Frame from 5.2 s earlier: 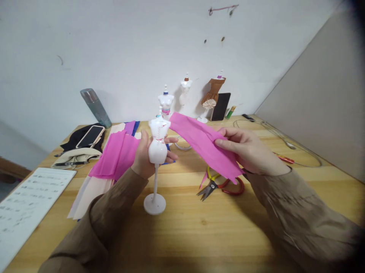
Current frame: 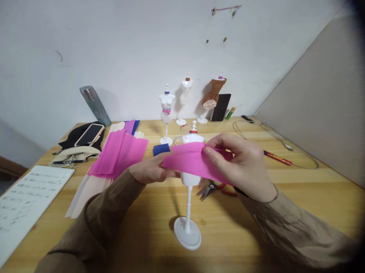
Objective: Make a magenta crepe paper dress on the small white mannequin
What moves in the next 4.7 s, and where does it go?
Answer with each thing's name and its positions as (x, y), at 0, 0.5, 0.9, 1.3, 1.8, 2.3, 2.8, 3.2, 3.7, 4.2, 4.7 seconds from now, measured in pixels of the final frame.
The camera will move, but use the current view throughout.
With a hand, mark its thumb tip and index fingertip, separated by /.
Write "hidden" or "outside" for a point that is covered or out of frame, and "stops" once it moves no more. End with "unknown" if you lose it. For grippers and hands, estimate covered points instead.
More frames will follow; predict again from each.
small white mannequin on a stand: (191, 177) (187, 176) (186, 178) (185, 177) (188, 176) (186, 180) (173, 184) (163, 188) stops
magenta crepe paper strip: (198, 162) (197, 162) (193, 161) (192, 162) (198, 168) (195, 173) (186, 183) (189, 170) (185, 163) (183, 152) (184, 143)
left hand: (169, 172)/(195, 161) (186, 154)/(200, 159) (182, 157)/(191, 154) (182, 153)/(192, 151) (185, 159)/(188, 153) (179, 159)/(180, 160) unknown
right hand: (206, 148)/(208, 155) (202, 148)/(205, 155) (193, 150)/(199, 154) (191, 151)/(196, 154) (196, 155)/(203, 159) (192, 161)/(197, 164) (183, 170)/(187, 172) (187, 159)/(194, 163) (185, 157)/(194, 160) (196, 148)/(199, 149) (208, 142)/(214, 141)

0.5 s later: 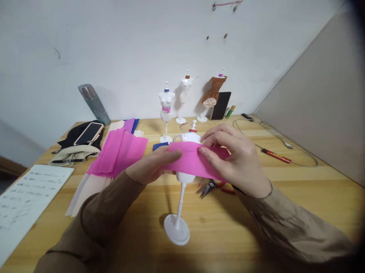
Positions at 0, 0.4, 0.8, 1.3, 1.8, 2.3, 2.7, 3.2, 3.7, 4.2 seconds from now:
small white mannequin on a stand: (186, 174) (185, 176) (184, 175) (188, 175) (186, 178) (173, 182) (163, 186) stops
magenta crepe paper strip: (197, 160) (192, 159) (192, 160) (198, 166) (195, 171) (186, 181) (188, 168) (185, 162) (183, 151) (184, 142)
left hand: (185, 152)/(200, 157) (181, 156)/(190, 152) (181, 151)/(191, 149) (184, 157)/(188, 151) (178, 158)/(180, 159) unknown
right hand: (201, 146)/(205, 154) (192, 148)/(198, 152) (190, 149)/(195, 153) (195, 154)/(202, 158) (191, 159)/(197, 162) (183, 169)/(187, 171) (186, 158)/(194, 162) (185, 155)/(193, 158) (196, 147)/(198, 147) (208, 140)/(214, 140)

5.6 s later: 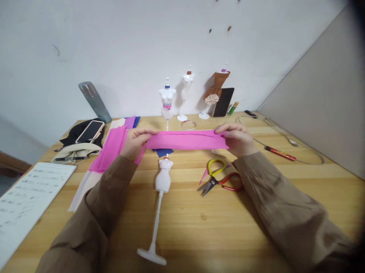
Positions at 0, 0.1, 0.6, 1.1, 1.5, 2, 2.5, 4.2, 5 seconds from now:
magenta crepe paper strip: (186, 140) (186, 140) (182, 138) (181, 139) (179, 139) (179, 142) (181, 146) (180, 165) (172, 165)
left hand: (152, 135)/(157, 134) (151, 134)/(156, 135) (154, 131)/(153, 124) (154, 131)/(152, 132) (156, 134)/(152, 136) (157, 134)/(155, 138) (160, 141)/(159, 142) (173, 159)/(172, 161) (161, 159)/(157, 159)
right hand: (220, 130)/(218, 132) (222, 127)/(218, 131) (206, 133)/(208, 130) (205, 131)/(209, 134) (205, 130)/(210, 135) (203, 133)/(211, 137) (202, 136)/(206, 140) (182, 159)/(191, 166) (175, 160)/(180, 165)

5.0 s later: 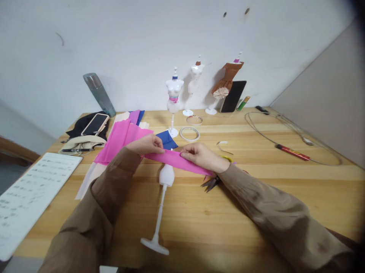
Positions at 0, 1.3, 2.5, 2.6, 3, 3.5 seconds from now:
left hand: (166, 153)/(161, 153) (164, 142)/(163, 145) unknown
right hand: (179, 155)/(184, 160) (180, 157)/(176, 159) (180, 166)/(178, 171) (180, 167)/(178, 171) (179, 166)/(177, 171) (176, 167)/(178, 172)

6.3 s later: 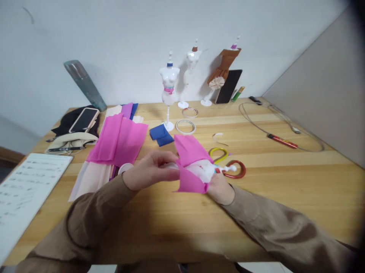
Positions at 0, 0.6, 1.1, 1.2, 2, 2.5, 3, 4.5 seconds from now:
small white mannequin on a stand: (174, 167) (165, 166) (164, 155) (164, 155) (167, 158) (171, 161) (166, 159) (169, 160)
magenta crepe paper strip: (192, 164) (182, 156) (181, 152) (180, 150) (179, 144) (177, 144) (183, 156) (186, 157)
left hand: (184, 174)/(179, 176) (177, 162)/(177, 163) (179, 157)/(175, 163) (177, 157)/(173, 161) (173, 158)/(172, 161) (171, 159)/(173, 162) (181, 164)/(182, 160) (182, 163)/(185, 162)

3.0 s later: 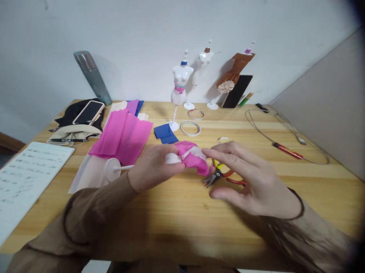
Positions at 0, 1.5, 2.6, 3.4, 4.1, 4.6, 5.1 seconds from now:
magenta crepe paper strip: (190, 156) (192, 158) (180, 158) stops
left hand: (187, 165)/(189, 161) (187, 164)/(190, 163) (172, 163)/(177, 160) (175, 170)/(178, 173) (176, 166)/(174, 170) (176, 170)/(175, 175) (177, 166)/(174, 170)
right hand: (207, 191)/(200, 152) (202, 173)/(199, 155) (191, 179)/(183, 175) (192, 178)/(188, 180) (189, 168)/(189, 173) stops

